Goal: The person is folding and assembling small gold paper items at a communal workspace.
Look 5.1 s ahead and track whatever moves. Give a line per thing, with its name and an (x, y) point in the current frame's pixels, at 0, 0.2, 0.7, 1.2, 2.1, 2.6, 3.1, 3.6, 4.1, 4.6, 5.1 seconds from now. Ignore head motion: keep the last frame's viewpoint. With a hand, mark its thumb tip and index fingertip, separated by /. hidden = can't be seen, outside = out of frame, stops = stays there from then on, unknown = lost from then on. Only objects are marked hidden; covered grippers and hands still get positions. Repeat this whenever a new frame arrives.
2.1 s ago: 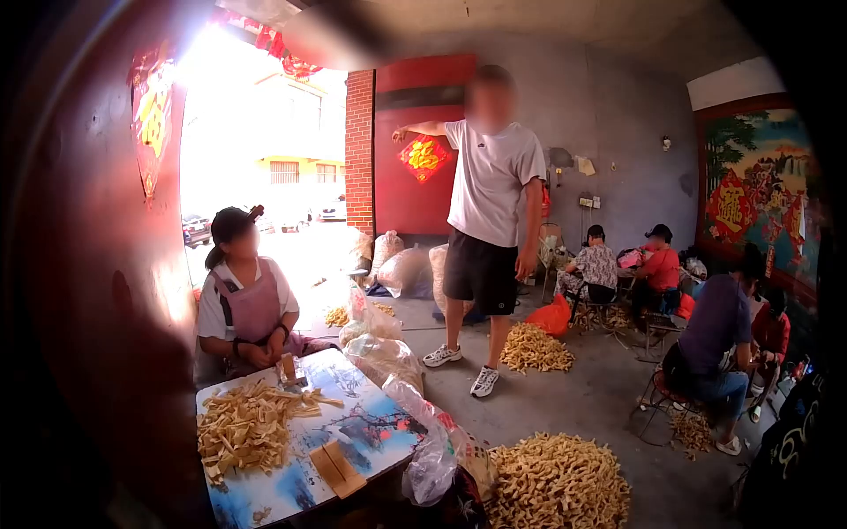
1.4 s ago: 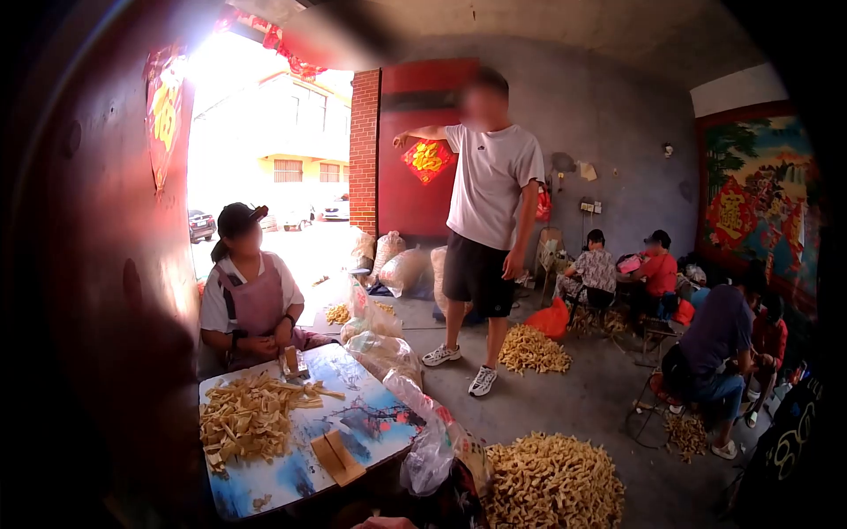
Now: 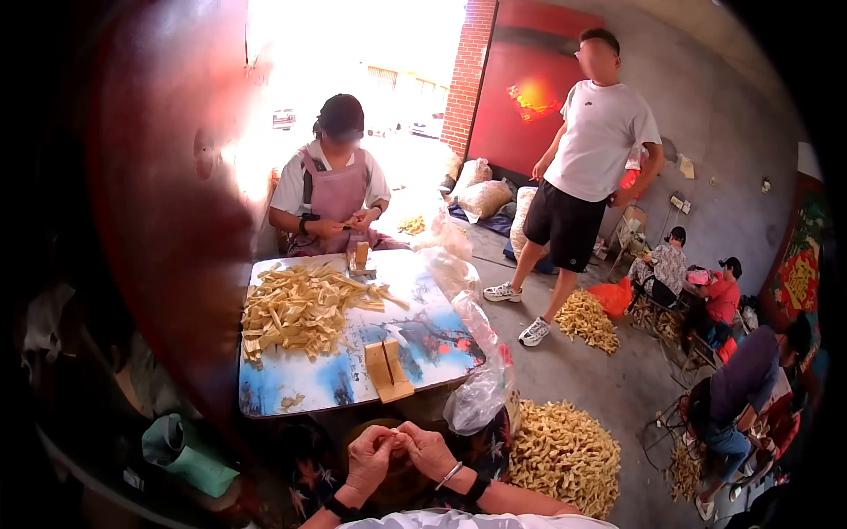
pale gold strip: (394, 436) (392, 434) (388, 422) (404, 420) (416, 428) (411, 432) (421, 428) (415, 416) (397, 383) (393, 356) (394, 389)
left hand: (392, 437)/(389, 437) (382, 428)/(380, 425) (390, 430)/(393, 421) (401, 431)/(403, 420) (409, 434)/(410, 427) (400, 435)/(404, 432) (417, 432)/(418, 427) (403, 433)/(402, 434) (383, 388)/(381, 389) (374, 357)/(372, 361) (385, 393)/(384, 391)
right hand: (398, 434)/(398, 437) (403, 436)/(402, 434) (399, 433)/(404, 424) (406, 414)/(402, 412) (422, 415)/(410, 422) (414, 422)/(417, 421) (421, 406)/(417, 418) (409, 420)/(410, 425) (408, 371)/(409, 377) (402, 357)/(407, 358) (405, 415)/(409, 403)

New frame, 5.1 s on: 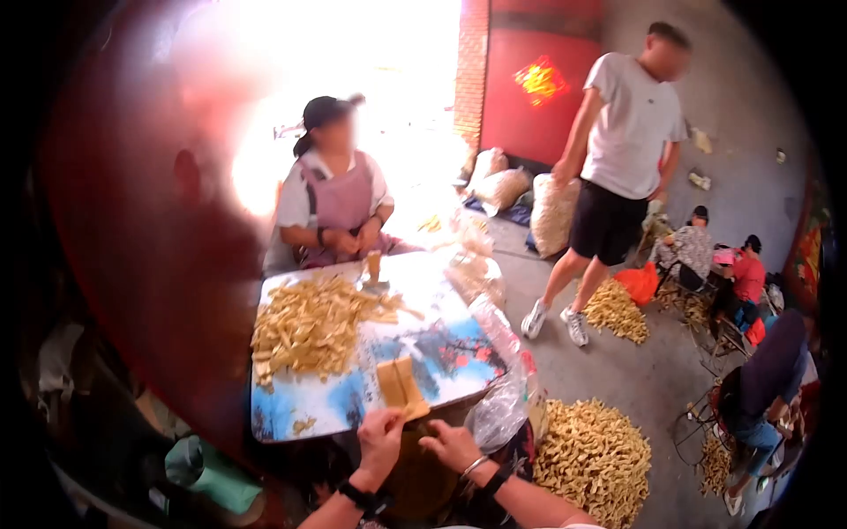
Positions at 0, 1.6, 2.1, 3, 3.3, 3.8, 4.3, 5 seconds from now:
pale gold strip: (408, 414) hidden hidden (412, 448) (402, 442) hidden hidden (432, 432)

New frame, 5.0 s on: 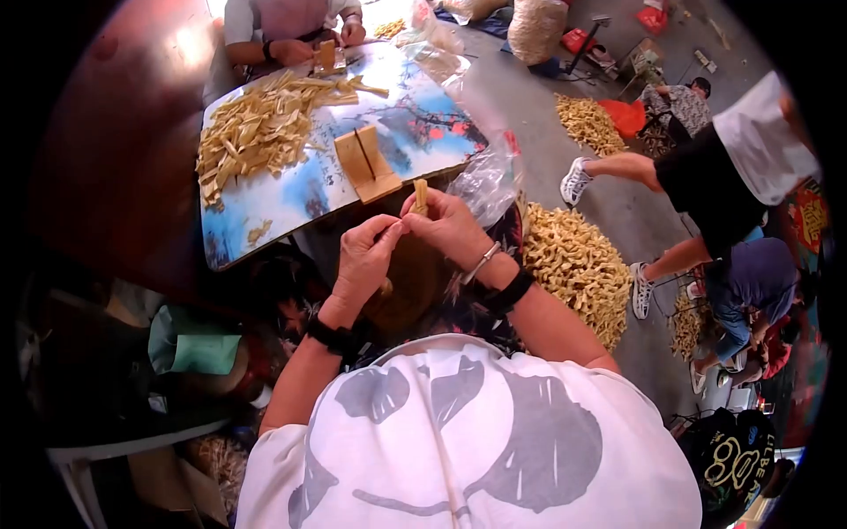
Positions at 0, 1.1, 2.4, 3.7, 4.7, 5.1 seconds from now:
pale gold strip: (418, 204) (375, 171) (385, 230) (385, 246) (383, 246) (391, 242)
left hand: (399, 226)/(400, 228) (361, 180)/(359, 184) (366, 237)/(372, 247) (374, 251)/(374, 243) (387, 256)/(387, 245) (379, 251)/(381, 254)
right hand: (404, 216)/(404, 213) (388, 155)/(388, 164) (383, 216)/(380, 215) (393, 243)/(382, 243) (385, 232)/(385, 233) (387, 226)/(385, 234)

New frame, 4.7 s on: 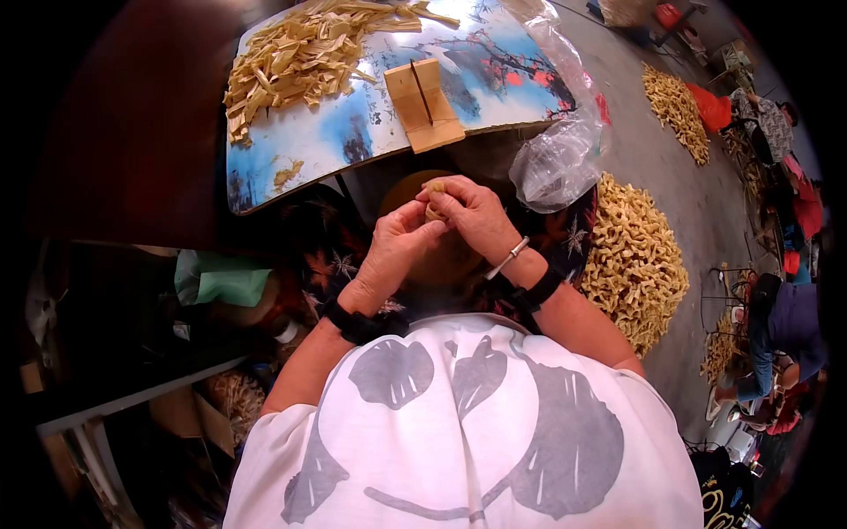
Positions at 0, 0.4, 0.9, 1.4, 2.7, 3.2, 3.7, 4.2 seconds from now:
pale gold strip: (434, 209) (444, 205) (431, 217) (440, 211) (383, 99) (437, 201) (448, 239) (433, 218)
left hand: (437, 222)/(438, 208) (428, 216)/(430, 219) (415, 218)/(421, 230) (425, 222)/(432, 235) (375, 98)/(389, 109) (418, 197)/(425, 199) (431, 234)/(441, 218) (426, 218)/(431, 208)
right hand: (438, 194)/(438, 194) (442, 186)/(439, 194) (440, 205)/(439, 202) (444, 188)/(446, 199) (451, 107)/(460, 103) (432, 184)/(433, 180) (455, 210)/(454, 215) (436, 218)/(433, 220)

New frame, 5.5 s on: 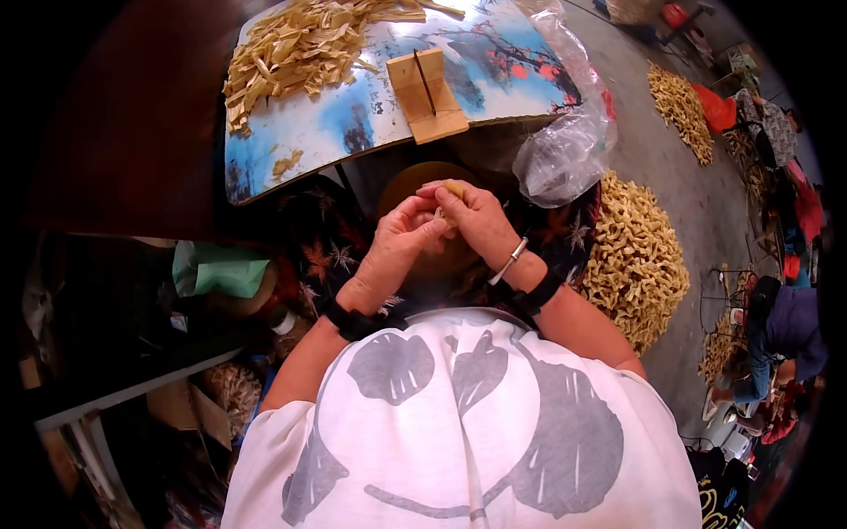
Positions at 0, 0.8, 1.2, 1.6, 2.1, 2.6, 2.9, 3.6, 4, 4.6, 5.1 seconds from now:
pale gold strip: (445, 209) (444, 194) (427, 85) (422, 77) (411, 121) (432, 172) (435, 211) (442, 221) (435, 215) (435, 196) (439, 204)
left hand: (440, 221)/(442, 208) (427, 206)/(434, 219) (404, 94)/(408, 107) (394, 79)/(397, 90) (432, 125)/(433, 126) (425, 188)/(424, 168) (418, 208)/(425, 210) (423, 212)/(438, 187) (416, 202)/(423, 188) (414, 197)/(416, 187) (435, 213)/(441, 209)
right hand: (441, 189)/(440, 194) (452, 168)/(456, 171) (449, 67)/(449, 82) (443, 79)/(449, 76) (458, 124)/(450, 125) (421, 180)/(433, 162) (428, 213)/(425, 210) (441, 206)/(439, 211) (447, 198)/(429, 204) (446, 218)/(453, 216) (438, 187)/(434, 190)

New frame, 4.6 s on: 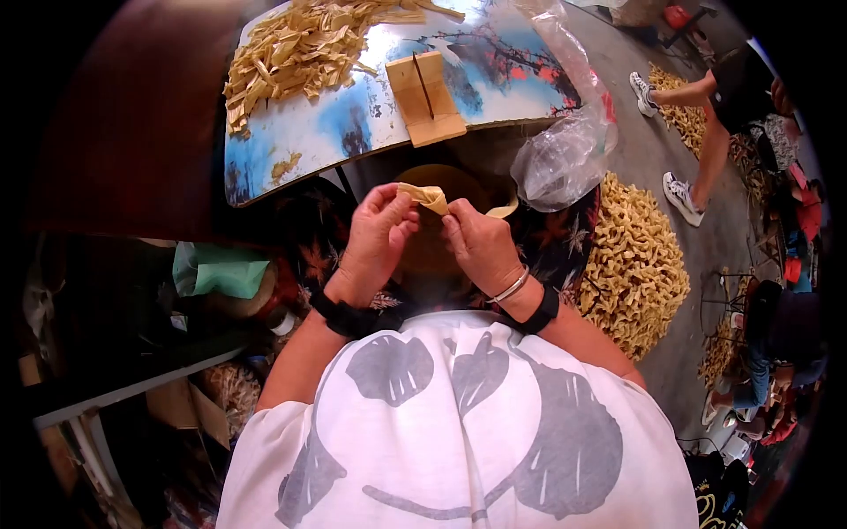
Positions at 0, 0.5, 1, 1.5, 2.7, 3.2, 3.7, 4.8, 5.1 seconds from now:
pale gold strip: (431, 200) (436, 207) (432, 212) (433, 107) (431, 147) (463, 177) (441, 219) (436, 215) (440, 201)
left hand: (411, 200)/(413, 191) (432, 217)/(438, 213) (416, 216)/(419, 218) (411, 118)/(409, 119) (419, 164)/(420, 156) (426, 217)/(431, 206) (435, 225)/(433, 211) (427, 205)/(422, 192) (441, 213)/(435, 209)
right hand: (443, 222)/(450, 220) (435, 191)/(432, 194) (442, 196)/(445, 197) (448, 91)/(447, 104) (431, 158)/(430, 154) (423, 235)/(424, 225) (443, 199)/(439, 206) (448, 198)/(424, 200) (444, 193)/(431, 197)

